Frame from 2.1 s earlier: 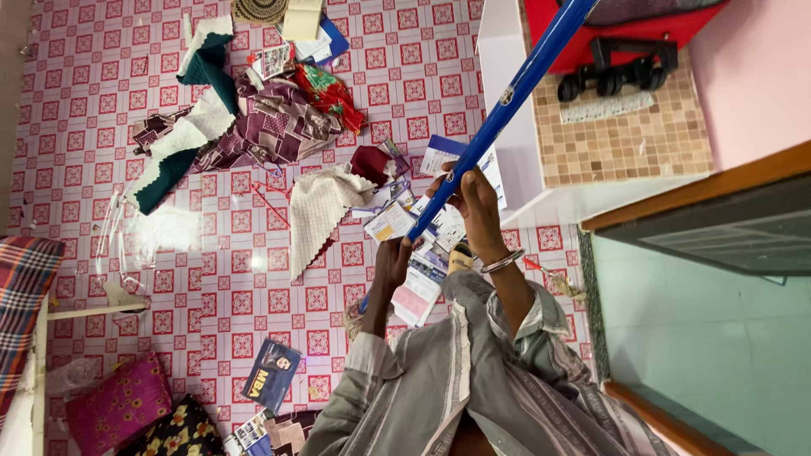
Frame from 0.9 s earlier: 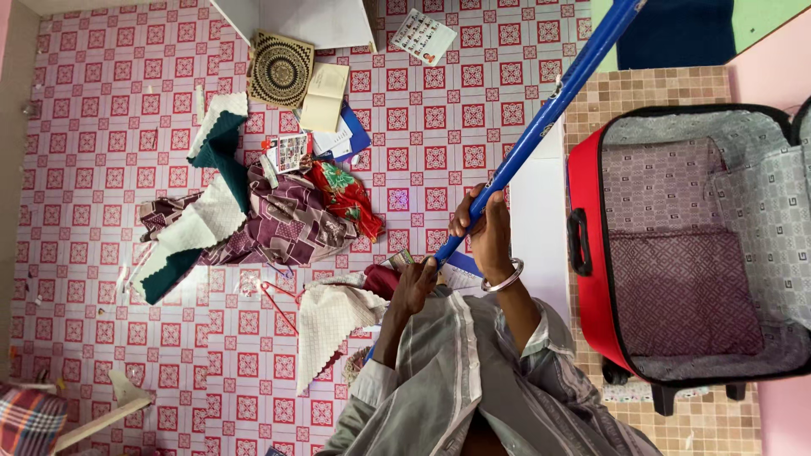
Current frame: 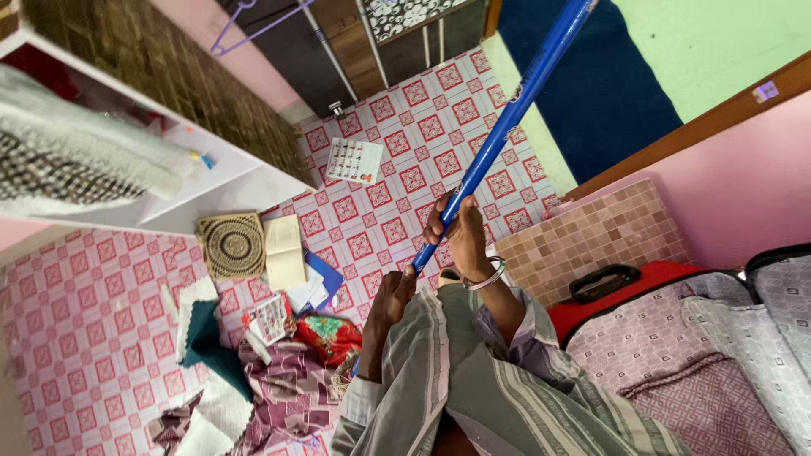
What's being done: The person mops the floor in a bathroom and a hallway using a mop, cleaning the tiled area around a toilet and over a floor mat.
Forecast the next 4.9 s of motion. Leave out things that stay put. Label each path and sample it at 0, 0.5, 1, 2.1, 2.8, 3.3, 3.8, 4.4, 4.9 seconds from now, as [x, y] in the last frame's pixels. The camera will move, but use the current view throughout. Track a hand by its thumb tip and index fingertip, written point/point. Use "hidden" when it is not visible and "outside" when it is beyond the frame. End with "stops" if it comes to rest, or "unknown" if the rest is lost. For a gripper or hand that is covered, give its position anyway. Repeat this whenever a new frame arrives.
string mop with blue handle: [470, 181] [508, 79] [550, 11] outside outside outside outside stops
left hand: [407, 265]/[405, 296] [421, 157]/[405, 187] [446, 63]/[421, 86] outside outside outside outside outside outside
right hand: [474, 200]/[443, 210] [497, 82]/[465, 92] outside outside outside outside outside stops

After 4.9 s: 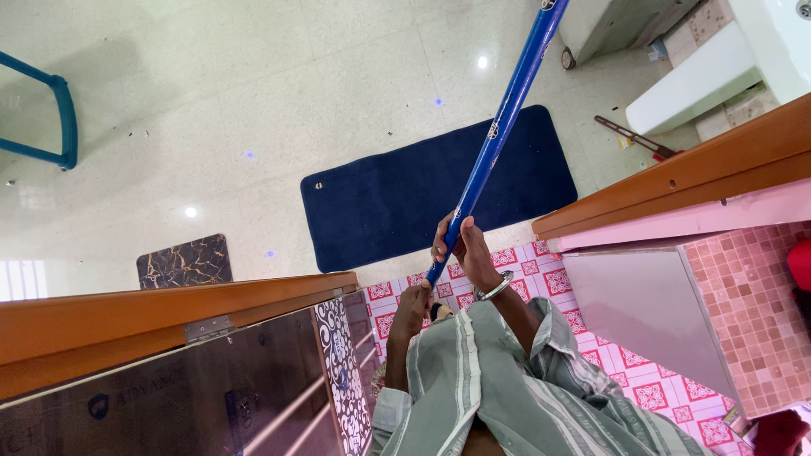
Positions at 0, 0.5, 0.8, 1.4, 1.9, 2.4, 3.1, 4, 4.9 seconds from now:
string mop with blue handle: [471, 193] [486, 150] [498, 72] outside outside outside outside outside outside
left hand: [422, 281]/[426, 307] [434, 243]/[430, 273] [444, 173]/[440, 210] [473, 83]/[469, 125] outside/[490, 25] outside outside outside outside
right hand: [472, 220]/[445, 235] [487, 169]/[457, 185] [504, 80]/[472, 103] outside/[506, 8] outside outside outside outside outside

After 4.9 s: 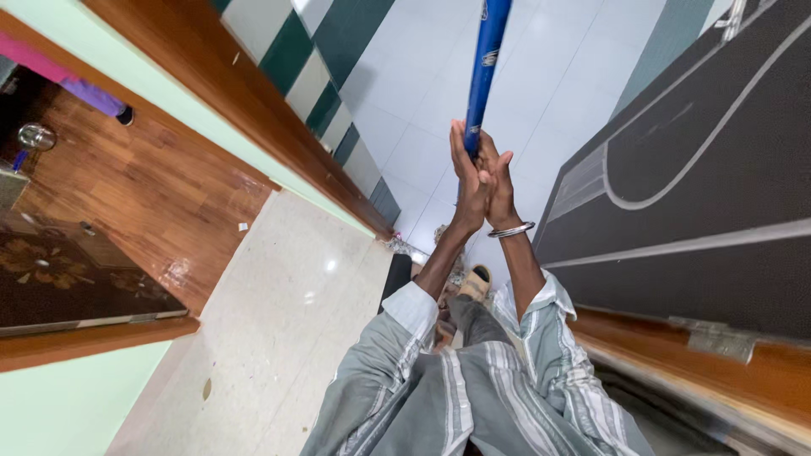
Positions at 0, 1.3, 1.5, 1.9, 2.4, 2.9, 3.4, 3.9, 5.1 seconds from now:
string mop with blue handle: [473, 137] outside outside outside outside outside outside outside outside
left hand: [485, 176]/[452, 126] outside [543, 21]/[516, 29] [518, 23]/[501, 35] outside outside outside outside outside
right hand: [511, 156]/[469, 124] outside outside outside outside outside outside outside outside

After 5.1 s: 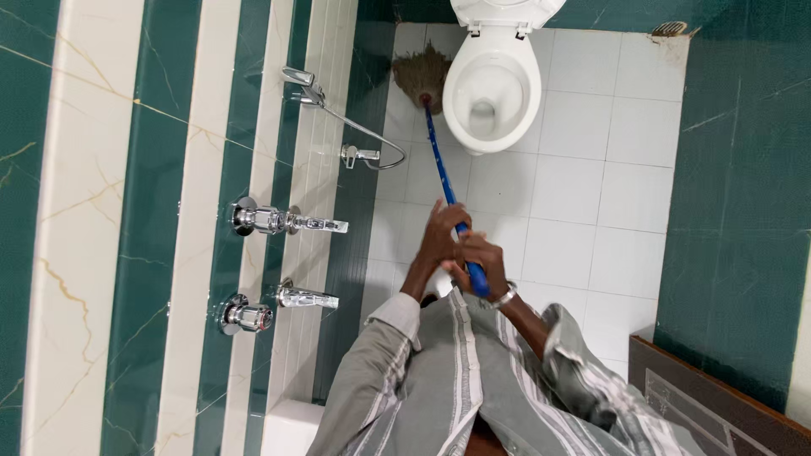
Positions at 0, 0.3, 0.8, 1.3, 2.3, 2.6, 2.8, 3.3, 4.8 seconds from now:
string mop with blue handle: [447, 190] [439, 242] [418, 221] [422, 267] [458, 381] [442, 330] [442, 304] [446, 338] [460, 282]
left hand: [483, 234]/[467, 228] [481, 296]/[465, 297] [439, 267]/[432, 251] [459, 307]/[445, 304] [503, 408]/[478, 411] [476, 361]/[461, 362] [476, 336]/[459, 323] [464, 369]/[443, 365] [461, 326]/[460, 293]
right hand: [440, 266]/[461, 268] [443, 329]/[456, 338] [400, 290]/[420, 298] [421, 332]/[435, 338] outside [454, 406]/[462, 410] [446, 373]/[454, 379] [412, 411]/[433, 415] [454, 341]/[461, 336]

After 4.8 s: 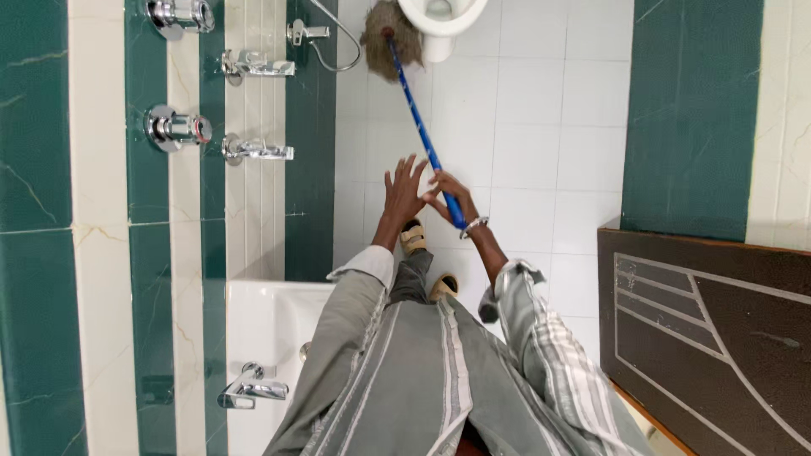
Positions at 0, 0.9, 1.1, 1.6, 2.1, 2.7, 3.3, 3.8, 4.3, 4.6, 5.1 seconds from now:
string mop with blue handle: [423, 133] [504, 235] [503, 224] [527, 74] [532, 95] outside [547, 57] outside [560, 27] [539, 80] [536, 26]
left hand: [431, 199]/[426, 162] [523, 287]/[510, 273] [513, 281]/[496, 268] [507, 141]/[519, 101] [556, 180]/[530, 172] [519, 78]/[519, 38] [557, 137]/[542, 132] [525, 77]/[523, 45] [563, 103]/[572, 65] [548, 155]/[536, 146] [498, 118]/[501, 78]
right hand: [423, 198]/[430, 195] [497, 324]/[500, 326] [496, 305]/[497, 312] [508, 108]/[513, 125] [542, 151]/[535, 172] [544, 29]/[550, 34] [566, 106]/[561, 134] [538, 47]/[545, 63] [557, 71]/[560, 99] [556, 113]/[547, 140] [509, 87]/[511, 99]

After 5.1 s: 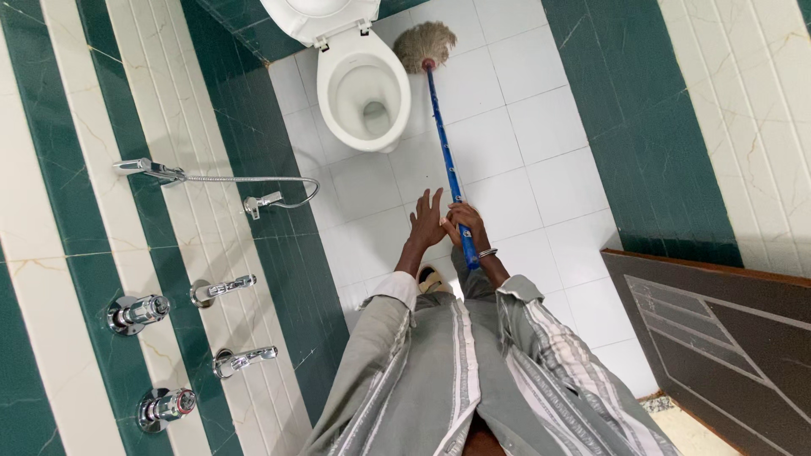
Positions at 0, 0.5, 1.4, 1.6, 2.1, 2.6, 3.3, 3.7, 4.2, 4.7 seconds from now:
string mop with blue handle: [449, 162] [464, 202] [442, 150] [444, 172] [453, 222] [443, 139] [474, 210] [484, 118] [534, 110] [535, 65]
left hand: [452, 223]/[442, 189] [489, 256]/[486, 241] [452, 207]/[452, 191] [457, 221]/[454, 213] [490, 268]/[466, 276] [466, 194]/[455, 175] [496, 273]/[477, 271] [481, 185]/[482, 161] [565, 177]/[535, 176] [546, 130]/[542, 118]
right hand: [444, 221]/[451, 228] [469, 264]/[479, 279] [421, 219]/[439, 224] [422, 247]/[441, 249] [447, 295]/[462, 304] [425, 215]/[439, 222] [458, 290]/[472, 304] [451, 188]/[470, 191] [525, 200]/[554, 210] [535, 124]/[541, 133]

